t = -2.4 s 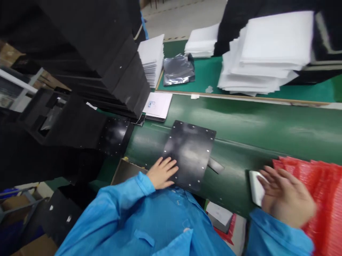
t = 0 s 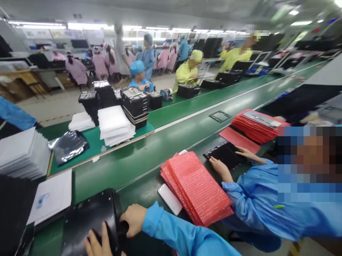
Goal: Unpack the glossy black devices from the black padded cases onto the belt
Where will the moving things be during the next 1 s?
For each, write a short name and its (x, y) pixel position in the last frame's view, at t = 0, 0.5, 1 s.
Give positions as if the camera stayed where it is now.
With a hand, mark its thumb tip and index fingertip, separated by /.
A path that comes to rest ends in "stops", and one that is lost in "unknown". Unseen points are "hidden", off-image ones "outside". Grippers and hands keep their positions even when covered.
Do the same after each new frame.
black padded case tray: hidden (111, 209) (67, 252)
glossy black screen panel: hidden (88, 217) (90, 255)
flat metal pry tool: (123, 228) (141, 204) (141, 204)
right hand: (123, 234)/(119, 223) (111, 234)/(111, 214) (100, 235)/(99, 231)

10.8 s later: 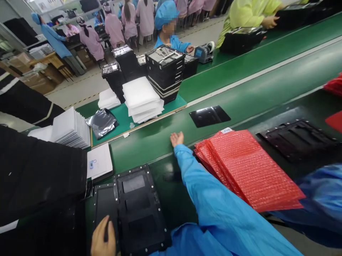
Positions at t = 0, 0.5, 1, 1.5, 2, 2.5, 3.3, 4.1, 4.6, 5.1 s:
black padded case lid: (105, 206) (105, 206) (105, 206) (105, 206) (105, 206) (105, 206) (105, 206) (105, 206) (107, 211) (116, 212)
glossy black screen panel: (209, 116) (209, 116) (186, 126) (135, 217) (130, 210) (136, 207) (138, 209) (140, 207) (137, 202) (141, 202)
left hand: (114, 223)/(113, 216) (146, 214)/(145, 198) (148, 213)/(146, 197) (113, 244)/(118, 232) (119, 254)/(118, 231) (129, 218)/(120, 201) (119, 176)/(118, 171) (147, 255)/(152, 249) (101, 223)/(97, 212) (102, 220)/(100, 210)

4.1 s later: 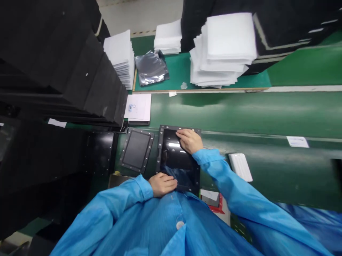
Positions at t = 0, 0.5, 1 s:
black padded case lid: (137, 150) (136, 148) (143, 152)
left hand: (172, 188)/(176, 186) (132, 153)/(129, 145) (135, 152)/(132, 145)
right hand: (180, 137)/(174, 135) (175, 159)/(172, 149) (175, 192)/(172, 176)

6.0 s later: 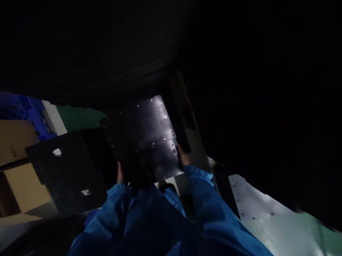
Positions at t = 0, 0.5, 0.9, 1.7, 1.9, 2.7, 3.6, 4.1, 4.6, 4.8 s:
stack of black cases: (150, 174) (141, 168) (141, 168) hidden hidden hidden hidden hidden hidden hidden
black padded case lid: hidden (277, 195) (277, 195) (265, 198) (278, 231) outside (284, 229) (271, 224) stops
left hand: (119, 161)/(130, 159) (120, 162)/(125, 159) (201, 221)/(200, 214) (276, 199)/(269, 177) (291, 230)/(290, 211) outside outside/(320, 231) outside unknown

